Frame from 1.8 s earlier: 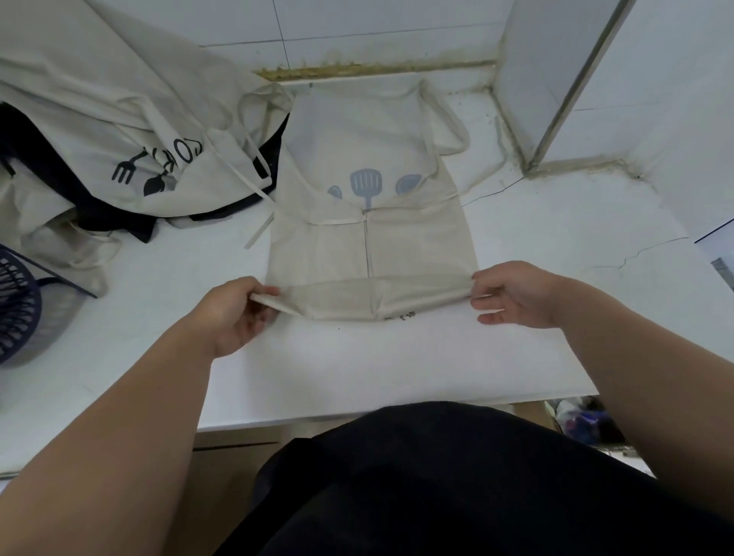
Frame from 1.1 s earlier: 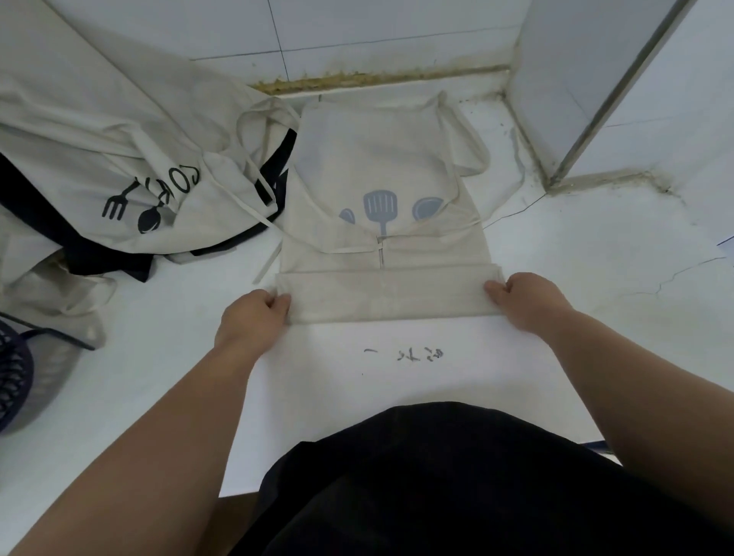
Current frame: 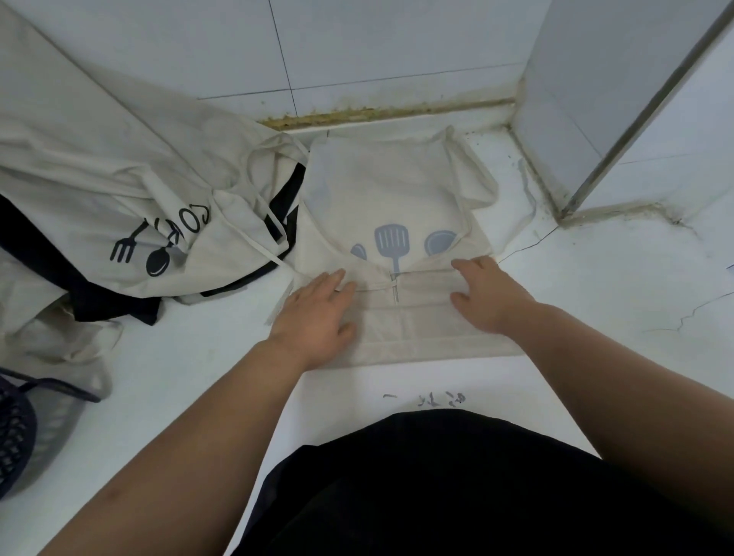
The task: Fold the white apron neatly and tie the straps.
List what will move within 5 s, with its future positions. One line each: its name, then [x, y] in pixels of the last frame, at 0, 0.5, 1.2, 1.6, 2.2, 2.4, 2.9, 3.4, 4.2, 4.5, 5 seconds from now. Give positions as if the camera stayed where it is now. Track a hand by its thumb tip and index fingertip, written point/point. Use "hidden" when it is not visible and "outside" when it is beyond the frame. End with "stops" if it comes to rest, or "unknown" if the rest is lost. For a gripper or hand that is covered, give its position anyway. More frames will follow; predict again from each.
white apron with utensil print: [395, 264] [392, 262] [386, 262] [387, 245] [383, 233] [385, 236] [404, 298] [406, 317] [408, 319] [406, 313] [406, 303]
left hand: [351, 318]/[352, 275] [321, 307]/[309, 276] [361, 391]/[346, 312] [318, 313]/[325, 310] [380, 318]/[368, 268] [383, 327]/[369, 272] [406, 392]/[384, 332] [403, 358]/[385, 313] [345, 232]/[326, 214] [359, 207]/[345, 198] [344, 148]/[349, 155]
right hand: [452, 294]/[453, 259] [485, 278]/[486, 279] [438, 353]/[446, 303] [454, 321]/[471, 310] [412, 309]/[426, 256] [423, 317]/[438, 266] [450, 350]/[463, 348] [485, 316]/[501, 328] [486, 211]/[504, 217] [468, 194]/[476, 219] [462, 171]/[458, 179]

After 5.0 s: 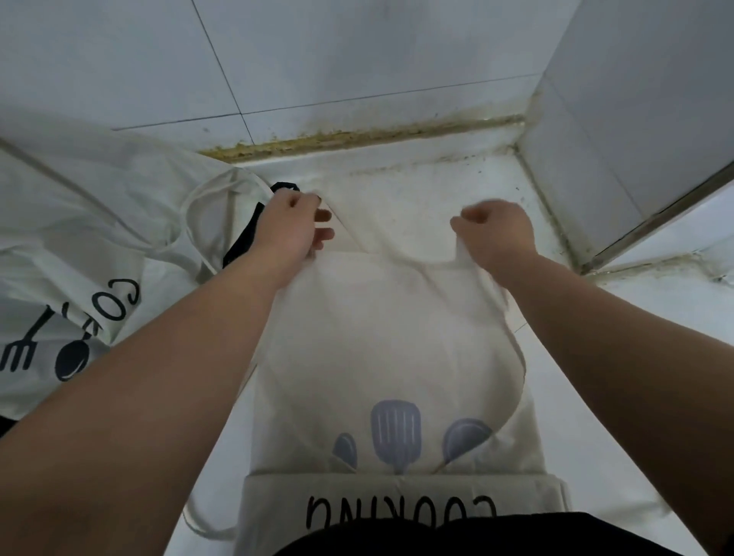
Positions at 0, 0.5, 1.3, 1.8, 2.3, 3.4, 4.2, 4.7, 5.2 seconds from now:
white apron with utensil print: [397, 395] [397, 375] [396, 386] [392, 417] [394, 398] [393, 427] [389, 383] [386, 350] [376, 354]
left hand: [313, 196]/[321, 202] [316, 187]/[265, 168] [336, 435]/[298, 382] [339, 479]/[298, 428] [374, 393]/[346, 339] outside/[377, 451] [386, 491]/[370, 398] [357, 365]/[326, 369] [374, 395]/[356, 329]
right hand: [464, 221]/[459, 228] [467, 224]/[498, 186] [461, 443]/[480, 390] [506, 413]/[513, 395] [505, 341]/[499, 333] outside/[431, 445] [414, 488]/[433, 377] [413, 340]/[464, 345] [378, 385]/[387, 333]

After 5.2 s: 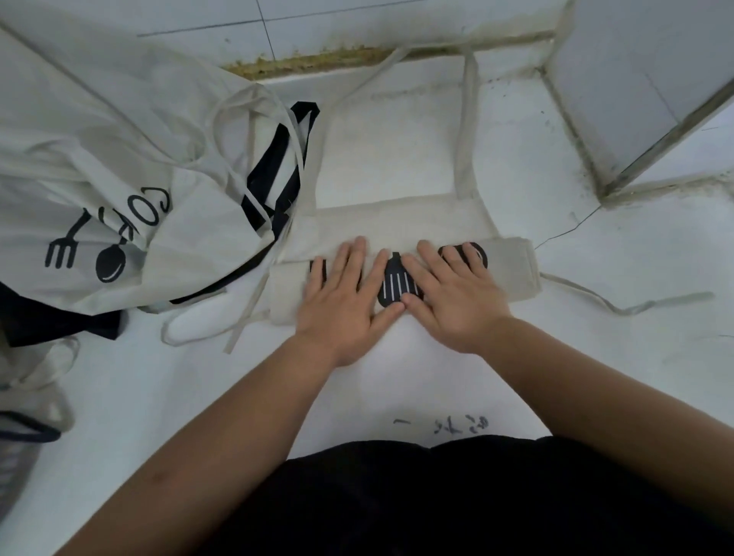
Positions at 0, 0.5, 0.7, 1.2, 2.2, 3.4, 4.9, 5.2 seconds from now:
white apron with utensil print: [399, 266] [398, 256] [401, 255] [400, 252] [462, 323] [504, 318] [477, 319] [470, 326]
left hand: [399, 300]/[380, 245] [358, 312]/[353, 257] [356, 254]/[332, 271] [407, 272]/[397, 228] [339, 326]/[304, 307] [475, 334]/[422, 283] [472, 297]/[472, 300] [459, 298]/[465, 299]
right hand: [403, 290]/[408, 252] [421, 278]/[442, 261] [430, 237]/[475, 250] [423, 259]/[424, 223] [440, 320]/[447, 286] [550, 306]/[626, 286] [482, 310]/[471, 295] [465, 296]/[470, 305]

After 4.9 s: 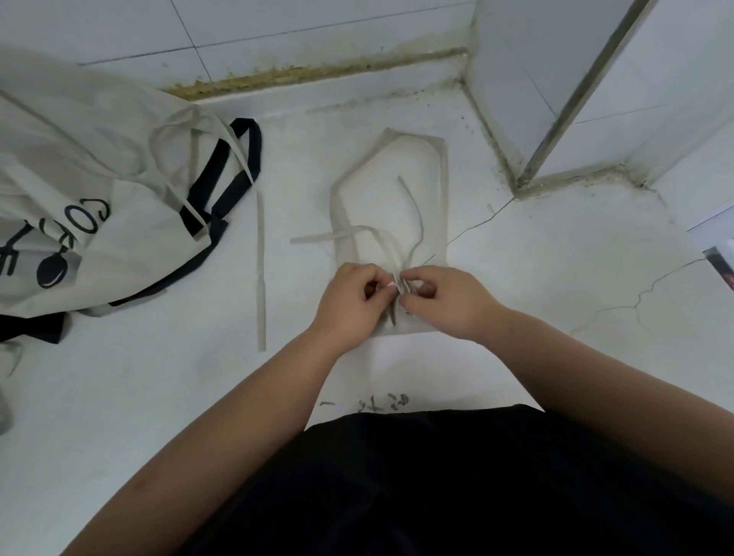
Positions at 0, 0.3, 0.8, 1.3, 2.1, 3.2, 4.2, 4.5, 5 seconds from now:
white apron with utensil print: [399, 304] [390, 310] [386, 311] [388, 310] [392, 310] [398, 310] [371, 288] [381, 281] [378, 271]
left hand: [393, 284]/[392, 286] [378, 285]/[380, 284] [371, 274]/[379, 276] [384, 279]/[389, 289] [387, 280]/[395, 284] [335, 303]/[344, 312] [305, 281]/[302, 281] [300, 273]/[300, 286] [366, 280]/[328, 276]
right hand: [401, 295]/[395, 283] [385, 282]/[393, 292] [386, 278]/[397, 295] [388, 288]/[396, 306] [397, 285]/[379, 260] [456, 294]/[444, 293] [405, 269]/[419, 270] [420, 252]/[438, 275] [391, 282]/[420, 257]

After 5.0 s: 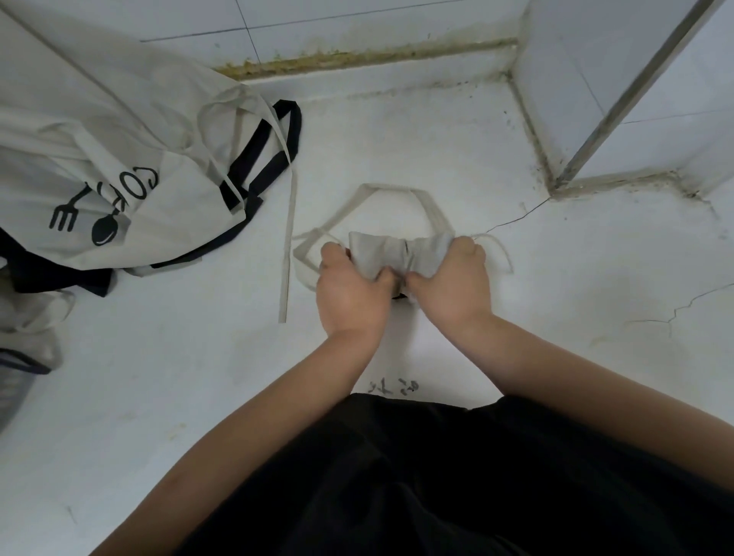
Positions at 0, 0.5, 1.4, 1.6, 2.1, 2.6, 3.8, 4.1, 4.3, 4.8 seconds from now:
white apron with utensil print: [401, 259] [394, 251] [393, 282] [394, 287] [401, 297] [405, 305] [400, 274] [406, 271] [407, 274] [405, 279]
left hand: [389, 266]/[352, 259] [391, 244]/[380, 252] [382, 257]/[388, 246] [382, 251]/[393, 235] [398, 267]/[401, 244] [390, 263]/[406, 264] [346, 258]/[361, 260] [365, 235]/[378, 242] [382, 245]/[406, 248] [391, 238]/[391, 251]
right hand: [413, 271]/[445, 249] [399, 263]/[399, 245] [396, 250]/[397, 254] [395, 255]/[386, 251] [397, 257]/[386, 270] [404, 253]/[400, 263] [451, 250]/[457, 247] [427, 235]/[451, 244] [414, 254]/[425, 263] [412, 242]/[419, 272]

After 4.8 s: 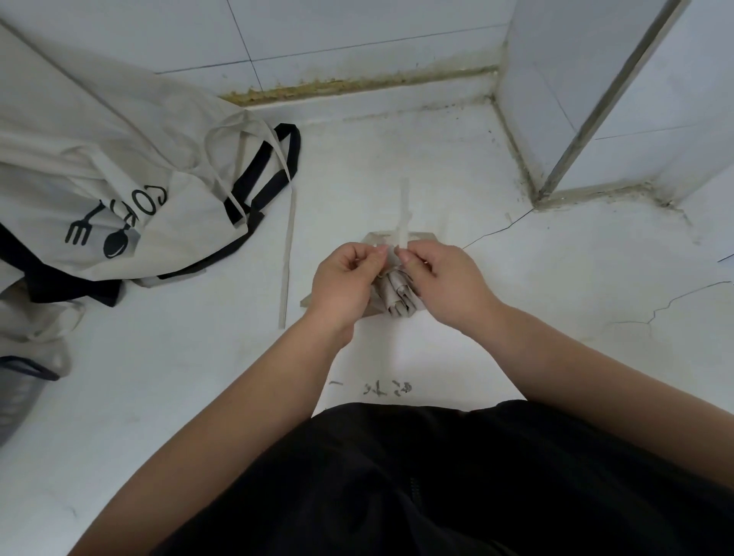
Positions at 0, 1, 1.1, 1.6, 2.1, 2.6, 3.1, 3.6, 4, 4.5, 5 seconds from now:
white apron with utensil print: [396, 284] [405, 300] [404, 301] [408, 304] [414, 303] [415, 303] [408, 295] [398, 294] [404, 266] [336, 380] outside
left hand: [382, 246]/[383, 258] [400, 274]/[391, 257] [397, 272]/[389, 257] [386, 275]/[383, 259] [405, 278]/[404, 277] [400, 277]/[398, 277] [374, 289]/[380, 290] [407, 290]/[382, 290] [388, 274]/[396, 274] [350, 372]/[342, 368] [461, 452]/[485, 516]
right hand: [402, 250]/[408, 276] [400, 259]/[418, 288] [402, 262]/[418, 289] [404, 270]/[406, 286] [416, 275]/[425, 283] [421, 277]/[421, 293] [448, 271]/[433, 256] [428, 272]/[420, 241] [431, 343]/[425, 296] [534, 299]/[529, 293] [686, 433]/[715, 493]

